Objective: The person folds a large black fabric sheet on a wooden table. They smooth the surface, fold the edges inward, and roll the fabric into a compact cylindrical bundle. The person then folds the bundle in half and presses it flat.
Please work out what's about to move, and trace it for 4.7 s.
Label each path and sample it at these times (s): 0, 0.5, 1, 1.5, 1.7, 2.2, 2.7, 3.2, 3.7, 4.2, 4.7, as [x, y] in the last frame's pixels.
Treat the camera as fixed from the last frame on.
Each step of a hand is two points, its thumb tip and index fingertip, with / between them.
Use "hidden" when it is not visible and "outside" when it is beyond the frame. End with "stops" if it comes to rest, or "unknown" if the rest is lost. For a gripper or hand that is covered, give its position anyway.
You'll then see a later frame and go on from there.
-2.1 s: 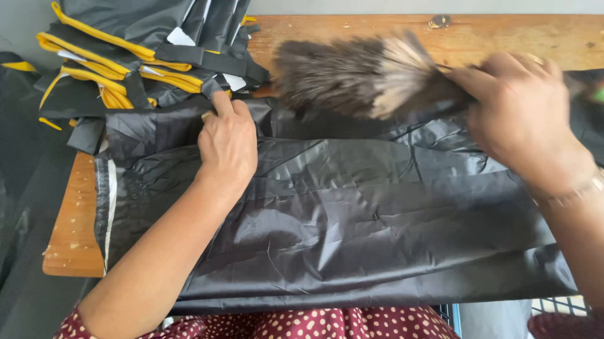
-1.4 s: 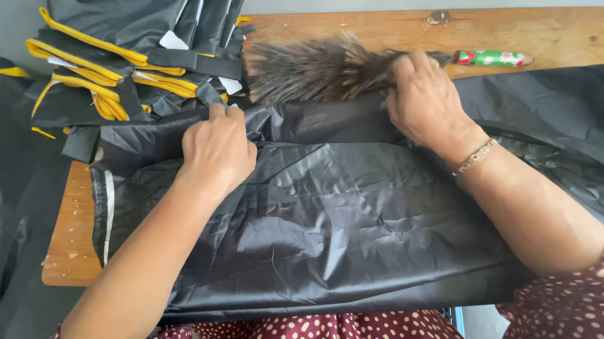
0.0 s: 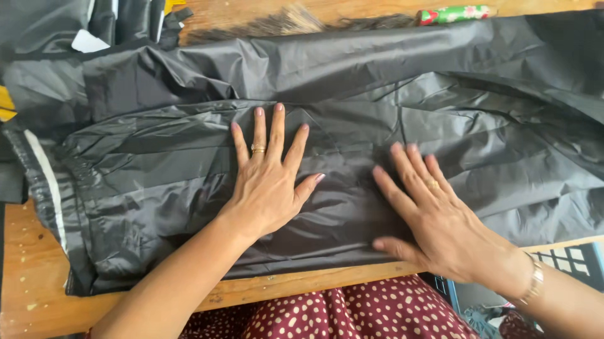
large black fabric sheet: [344, 155] [355, 158] [350, 161] [343, 162] [343, 162] [334, 178] [327, 180] [327, 181] [329, 182] [334, 184] [338, 185]
left hand: [320, 176]/[306, 124] [335, 229]/[346, 196] [318, 236]/[330, 207] [392, 179]/[372, 124] [390, 179]/[372, 125] [393, 163]/[382, 111] [392, 167]/[379, 111] [389, 164]/[372, 103] [398, 159]/[373, 100] [396, 158]/[371, 99] [363, 118]/[350, 84]
right hand: [375, 246]/[374, 171] [436, 226]/[402, 201] [456, 232]/[424, 183] [435, 232]/[398, 187] [439, 223]/[404, 203] [379, 281]/[394, 227] [405, 168]/[434, 119] [369, 173]/[370, 115] [412, 139]/[452, 81] [438, 103]/[467, 69] [357, 134]/[370, 89]

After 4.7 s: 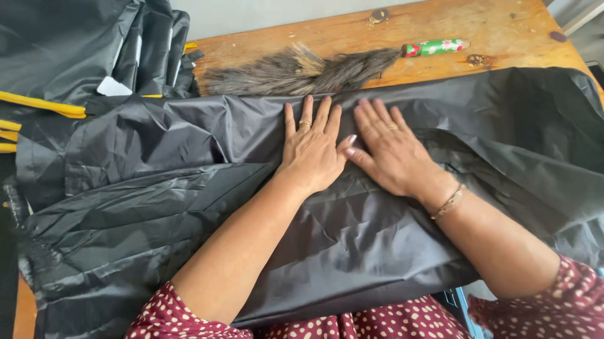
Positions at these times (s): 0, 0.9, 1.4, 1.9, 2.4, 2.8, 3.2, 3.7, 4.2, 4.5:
large black fabric sheet: [332, 202] [331, 201] [328, 198] [329, 196] [326, 199] [339, 196] [352, 196] [344, 195] [344, 186] [347, 181]
left hand: [352, 138]/[338, 106] [353, 140]/[338, 106] [354, 141]/[337, 106] [351, 138]/[330, 109] [360, 171]/[343, 164] [365, 219]/[342, 167] [381, 224]/[362, 171] [356, 224]/[350, 187] [353, 308]/[353, 262] [337, 266]/[361, 234]
right hand: [347, 153]/[357, 110] [401, 185]/[419, 134] [315, 284]/[311, 220] [423, 216]/[433, 190] [402, 251]/[395, 212] [400, 222]/[407, 192] [375, 154]/[374, 127] [413, 298]/[383, 230] [423, 265]/[395, 237] [424, 264]/[400, 226]

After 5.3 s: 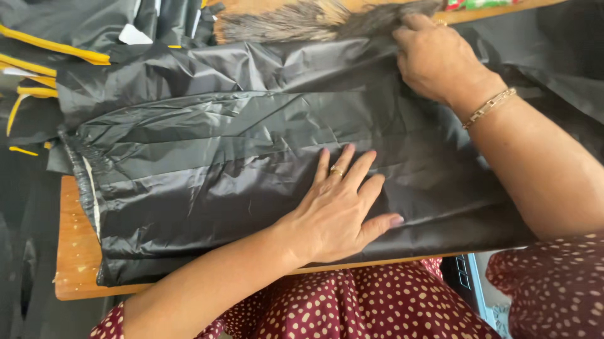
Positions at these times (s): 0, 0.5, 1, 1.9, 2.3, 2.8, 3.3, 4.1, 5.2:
large black fabric sheet: [373, 153] [369, 171] [373, 185] [371, 186] [376, 187] [379, 186] [377, 186] [378, 182] [369, 190]
left hand: [397, 221]/[377, 182] [389, 185]/[374, 138] [369, 173]/[350, 169] [333, 134]/[328, 147] [345, 166]/[336, 185] [324, 134]/[331, 125] [323, 143]/[332, 151] [319, 142]/[320, 162] [202, 178]/[208, 170]
right hand: [404, 54]/[404, 47] [405, 81]/[420, 87] [405, 158]/[401, 157] [376, 184]/[385, 163] [385, 172]/[397, 159] [432, 134]/[439, 125] [482, 114]/[499, 108] [506, 96]/[512, 70] [503, 143]/[471, 111]

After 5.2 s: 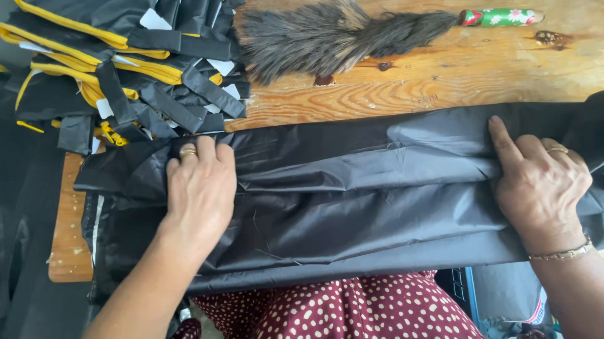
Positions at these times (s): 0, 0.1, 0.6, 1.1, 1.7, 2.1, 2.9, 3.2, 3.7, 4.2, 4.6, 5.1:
large black fabric sheet: [382, 195] [384, 194] [385, 195] [384, 193] [376, 198] [376, 198] [383, 207] [421, 204] [426, 212] [421, 210] [414, 210] [410, 212]
left hand: [213, 171]/[219, 163] [202, 160]/[211, 164] [184, 183]/[177, 160] [336, 154]/[346, 128] [335, 170]/[333, 181] [343, 185]/[337, 193] [354, 212]/[347, 163] [359, 201]/[344, 144] [315, 188]/[304, 142] [263, 180]/[228, 188] [217, 167]/[213, 171] [206, 165]/[195, 152]
right hand: [523, 157]/[493, 121] [517, 160]/[493, 122] [510, 170]/[499, 119] [505, 163]/[499, 122] [348, 265]/[343, 207] [466, 183]/[466, 176] [370, 209]/[386, 145] [428, 208]/[454, 146] [374, 227]/[377, 167] [373, 226]/[379, 166] [378, 225]/[388, 165] [380, 224]/[390, 162]

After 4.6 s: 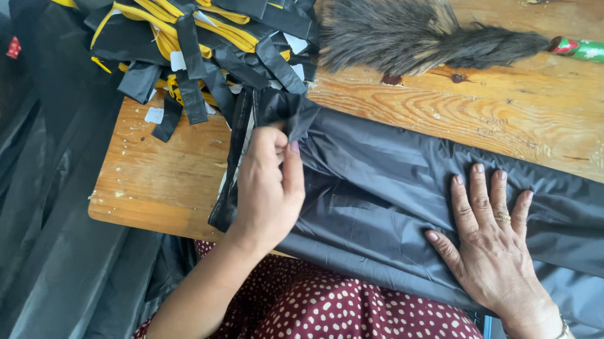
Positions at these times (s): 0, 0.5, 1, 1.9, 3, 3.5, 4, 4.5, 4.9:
left hand: [292, 145]/[286, 147] [286, 140]/[276, 125] [291, 102]/[278, 98] [277, 60]/[270, 82] [354, 130]/[351, 150] [455, 271]/[429, 218] [362, 172]/[348, 180] [354, 194]/[310, 185] [376, 162]/[379, 178]
right hand: [430, 238]/[456, 180] [431, 237]/[458, 177] [431, 239]/[453, 180] [431, 238]/[455, 179] [462, 226]/[461, 193] [478, 223]/[475, 198] [460, 225]/[457, 196] [456, 223]/[455, 198] [460, 228]/[458, 200]

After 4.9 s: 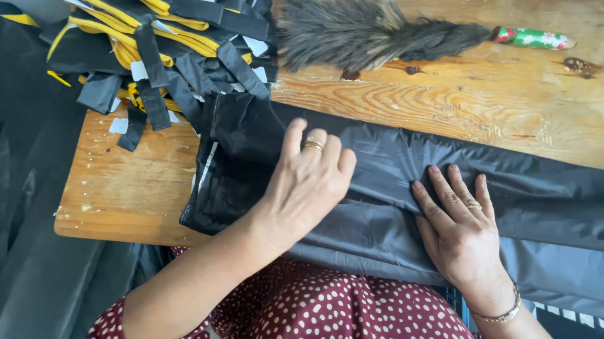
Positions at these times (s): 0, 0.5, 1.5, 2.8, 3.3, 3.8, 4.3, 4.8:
large black fabric sheet: [444, 215] [434, 217] [376, 203] [331, 203] [315, 200] stops
left hand: [332, 153]/[336, 168] [292, 155]/[297, 157] [380, 199]/[369, 142] [422, 173]/[394, 116] [434, 187]/[417, 122] [417, 209]/[441, 155] [403, 203]/[438, 156] [411, 200]/[454, 168]
right hand: [420, 211]/[415, 184] [426, 232]/[428, 181] [477, 199]/[500, 150] [377, 215]/[399, 159] [440, 189]/[447, 154] [497, 163]/[480, 163] [553, 191]/[531, 174] [553, 175]/[538, 143]

